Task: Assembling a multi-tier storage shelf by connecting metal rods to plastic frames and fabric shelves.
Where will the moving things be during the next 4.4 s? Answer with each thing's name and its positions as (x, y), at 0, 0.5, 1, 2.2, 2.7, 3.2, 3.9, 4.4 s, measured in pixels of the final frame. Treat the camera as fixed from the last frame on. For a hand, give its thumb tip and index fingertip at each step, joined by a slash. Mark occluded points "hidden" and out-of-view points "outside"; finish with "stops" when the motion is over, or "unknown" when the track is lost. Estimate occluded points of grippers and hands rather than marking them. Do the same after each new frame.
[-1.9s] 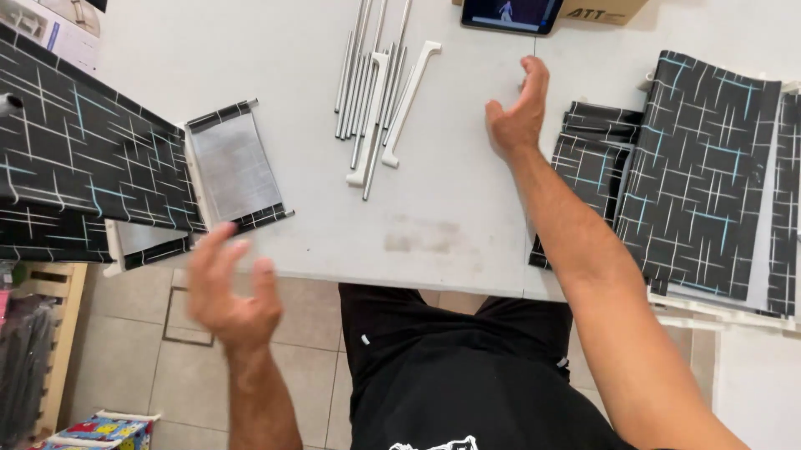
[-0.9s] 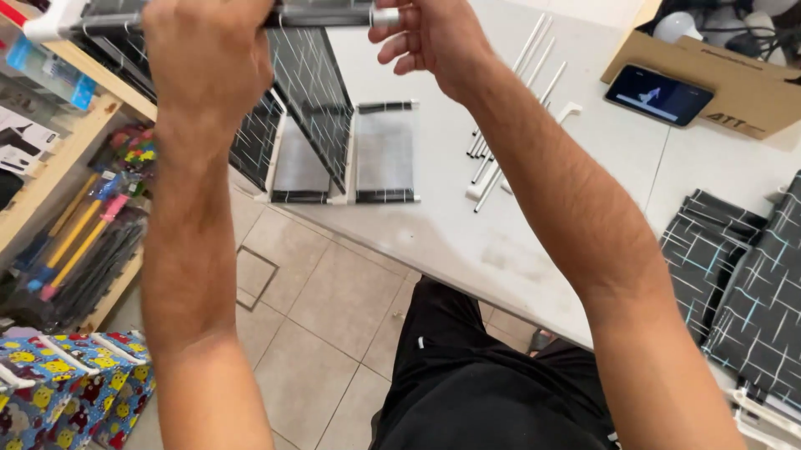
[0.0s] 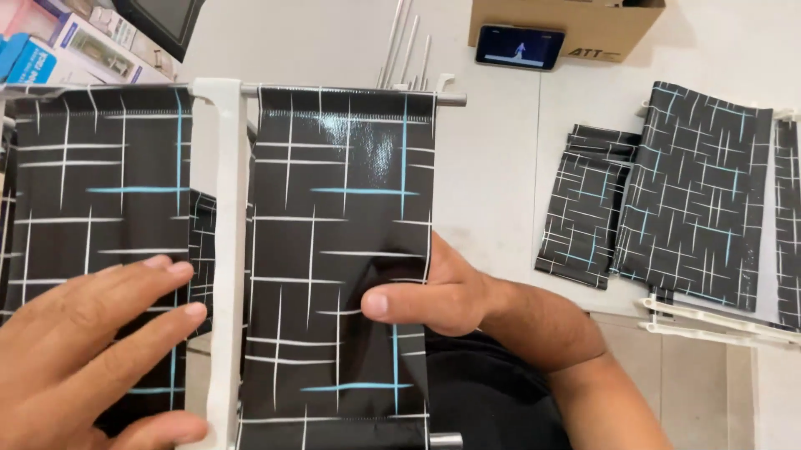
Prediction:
black fabric shoe rack with white frames: (188, 262) (158, 307) outside (303, 352) (269, 353) (247, 351) (245, 369) (209, 377)
small black patterned fabric panel: (340, 262) (309, 251) outside (459, 353) (527, 324) (569, 209) (554, 266) (554, 266)
small black patterned fabric panel: (356, 207) (424, 233) hidden (404, 357) (389, 354) (391, 342) (381, 348) (370, 341)
short metal rod: (350, 437) outside outside outside outside (414, 434) (399, 430) outside
short metal rod: (357, 95) (313, 103) (405, 420) (433, 251) (391, 234) (356, 212) (343, 224) (317, 248)
left hand: (206, 427)/(197, 307) (153, 195)/(153, 114) (219, 416)/(197, 384) (347, 256)/(317, 266) (294, 254)/(276, 264) (268, 242)/(266, 246) (288, 349)/(288, 266) outside
right hand: (366, 298)/(330, 271) (336, 338)/(365, 339) outside (497, 323)/(508, 353) (549, 302)/(562, 330) (592, 203)/(615, 207) (381, 440)/(409, 416) outside

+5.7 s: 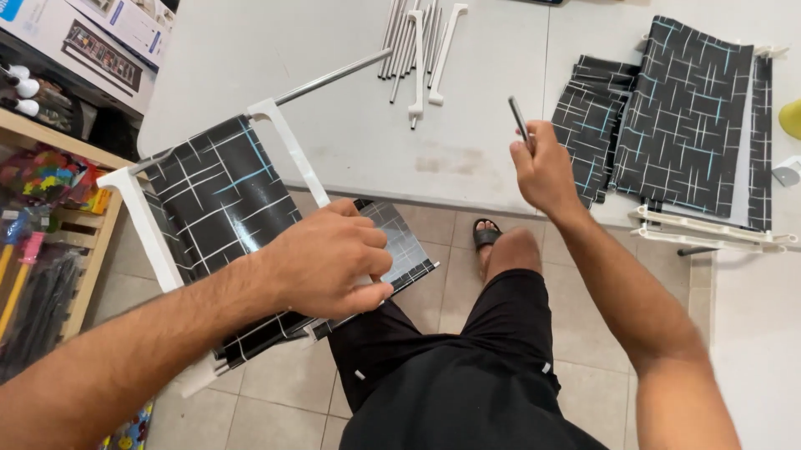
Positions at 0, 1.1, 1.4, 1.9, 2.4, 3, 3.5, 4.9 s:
black fabric shoe rack with white frames: (232, 225) (262, 270) (258, 276) (288, 299) (284, 318) (299, 339) (296, 321) (293, 322)
small black patterned fabric panel: (398, 244) (399, 254) (399, 251) (408, 273) (405, 272) (408, 275) (406, 271) (412, 281)
short metal rod: (523, 130) hidden hidden (449, 124) stops
short metal rod: (333, 77) (388, 116) (397, 123) (417, 141) (413, 152) (428, 154) (426, 143) (447, 164)
left hand: (389, 298)/(363, 287) (435, 389)/(408, 352) (435, 394)/(413, 342) (353, 165)/(341, 151) (364, 179)/(329, 185) (370, 190)/(351, 189) (362, 161)/(342, 187) (379, 168)/(359, 194)
right hand: (511, 154)/(521, 148) (375, 151)/(398, 135) (360, 137)/(387, 129) (382, 138)/(435, 157) (383, 163)/(433, 165) (387, 166)/(443, 178) (387, 162)/(428, 150) (416, 183)/(440, 173)

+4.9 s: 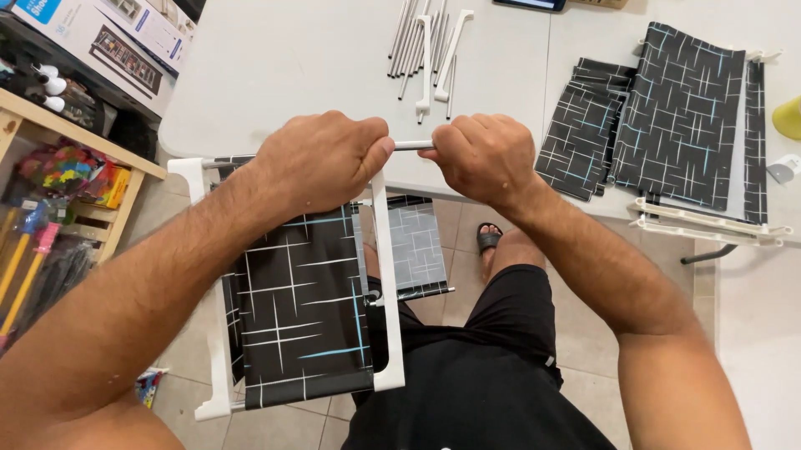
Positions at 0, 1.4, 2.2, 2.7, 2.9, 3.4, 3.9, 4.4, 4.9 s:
black fabric shoe rack with white frames: (303, 281) (264, 275) (261, 301) (267, 308) (289, 317) (318, 292) (270, 325) (224, 304) (257, 271)
small black patterned fabric panel: (417, 246) (399, 221) (409, 250) (431, 280) (457, 244) (382, 150) (183, 190) (171, 218) (385, 213)
short metal rod: (451, 144) (458, 108) stops
short metal rod: hidden (388, 188) (398, 204) (445, 228) (460, 191) (340, 123) (253, 179) (89, 284) (385, 316)
short metal rod: hidden (419, 270) (424, 297) (427, 334) (468, 300) hidden hidden hidden (365, 106)
left hand: (387, 136)/(368, 165) (297, 119)/(289, 144) (258, 161)/(256, 174) (231, 202)/(204, 235) (196, 307)/(192, 326) (212, 426)/(192, 444) (226, 432)/(238, 404) (259, 396)/(246, 411) (382, 397)/(365, 368)
right hand: (422, 154)/(444, 148) (476, 135)/(486, 120) (429, 267)/(432, 272) (433, 305)/(440, 292) (461, 261)/(469, 277) (417, 178)/(421, 186) (231, 171)/(255, 176) (233, 142)/(234, 128) (388, 183)/(377, 176)

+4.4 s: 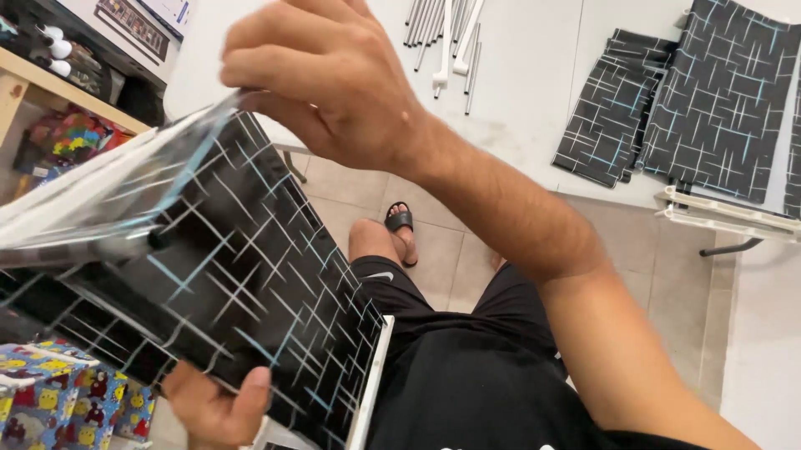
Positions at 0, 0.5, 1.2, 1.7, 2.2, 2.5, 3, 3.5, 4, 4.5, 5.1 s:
black fabric shoe rack with white frames: (225, 275) (259, 242) (287, 261) (297, 248) (311, 253) (303, 253) (290, 257) (298, 249) (299, 254) (289, 227) (293, 224)
small black patterned fabric panel: (156, 175) (380, 188) (430, 215) (442, 199) (498, 201) (564, 184) (609, 124) (624, 115) stops
short metal rod: (81, 247) (394, 295) (441, 324) (459, 296) (472, 310) (458, 304) (422, 284) (440, 271) (461, 272) (466, 257) (475, 246)
short metal rod: hidden (380, 65) (420, 101) (429, 95) (435, 103) (423, 98) (383, 88) (399, 85) (405, 89) stops
left hand: (261, 369)/(248, 383) (385, 376)/(369, 346) (333, 173)/(327, 107) (353, 163)/(360, 108) (366, 177)/(372, 114) (354, 175)/(358, 113) (318, 173)/(321, 114) (335, 166)/(336, 109) (341, 161)/(339, 106) (415, 302)/(418, 264) (445, 278)/(401, 274)
right hand: (232, 95)/(234, 80) (402, 153)/(390, 146) (470, 163)/(458, 163) (460, 157)/(454, 171) (517, 160)/(507, 164) (589, 139)/(577, 145) (634, 127)/(639, 105) (598, 140)/(582, 119) (502, 306)/(492, 259) (473, 273)/(494, 259) (470, 261)/(502, 239)

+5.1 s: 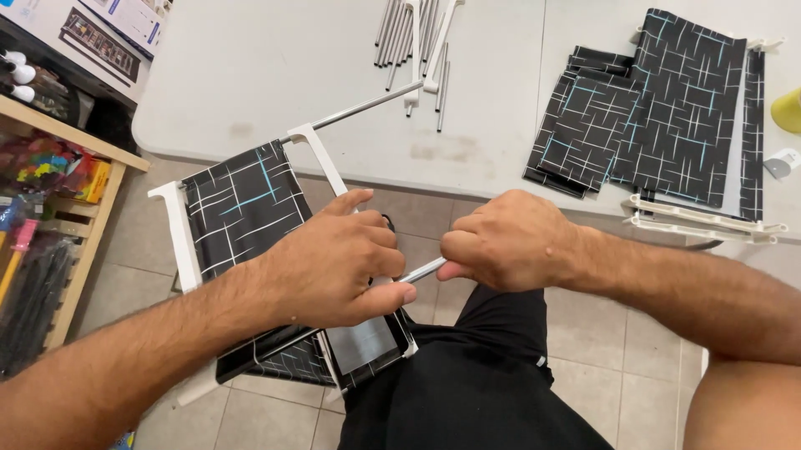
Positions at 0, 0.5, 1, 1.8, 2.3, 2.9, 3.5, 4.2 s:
black fabric shoe rack with white frames: (257, 250) (268, 249) (265, 255) (266, 257) (270, 257) (240, 252) (228, 250) (217, 244)
short metal rod: (444, 261) (457, 273) (461, 280) (468, 287) (473, 282) (487, 146) (450, 66) (450, 66)
short metal rod: (368, 106) (380, 106) (375, 107) (379, 109) (384, 109) (344, 103) (327, 101) (314, 99)
left hand: (414, 296)/(371, 293) (424, 306)/(389, 303) (423, 320)/(382, 313) (421, 329)/(379, 321) (425, 315)/(387, 310) (391, 303)/(359, 306) (377, 313)/(345, 311) (370, 311)/(334, 309)
right hand: (440, 276)/(472, 252) (454, 279)/(498, 276) (458, 288)/(489, 260) (469, 297)/(501, 272) (459, 294)/(496, 275) (477, 137)/(489, 123) (435, 126)/(456, 96) (438, 98)/(467, 63)

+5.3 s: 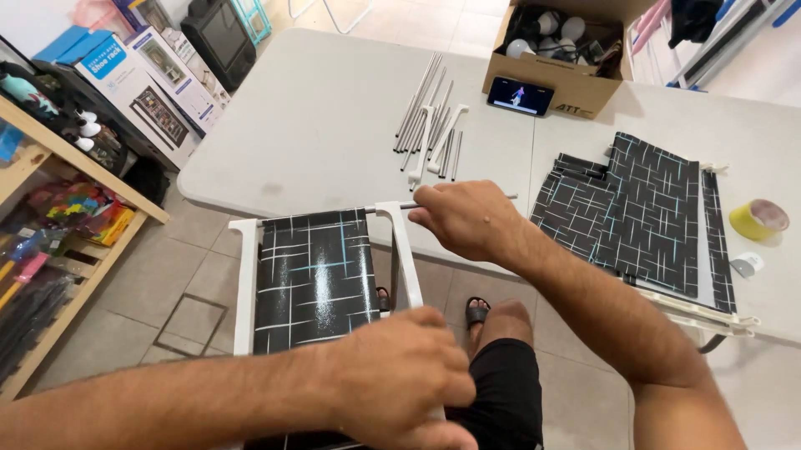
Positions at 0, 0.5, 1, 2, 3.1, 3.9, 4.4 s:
black fabric shoe rack with white frames: (319, 319) (310, 345) (305, 346) (277, 317) (320, 264) (299, 290) (299, 360)
short metal rod: (459, 200) (464, 221) (445, 214) (474, 167) (460, 148) stops
left hand: (475, 418)/(440, 389) (415, 241)/(409, 219) (398, 231)/(397, 221) (337, 200)/(345, 202) (389, 360)/(367, 316) (364, 382)/(333, 403) (335, 225)/(309, 245)
right hand: (412, 213)/(438, 211) (434, 215)/(454, 245) (424, 218)/(450, 224) (468, 185)/(485, 172) (398, 384)/(397, 353) (384, 385)/(405, 384) (392, 311)/(377, 277)

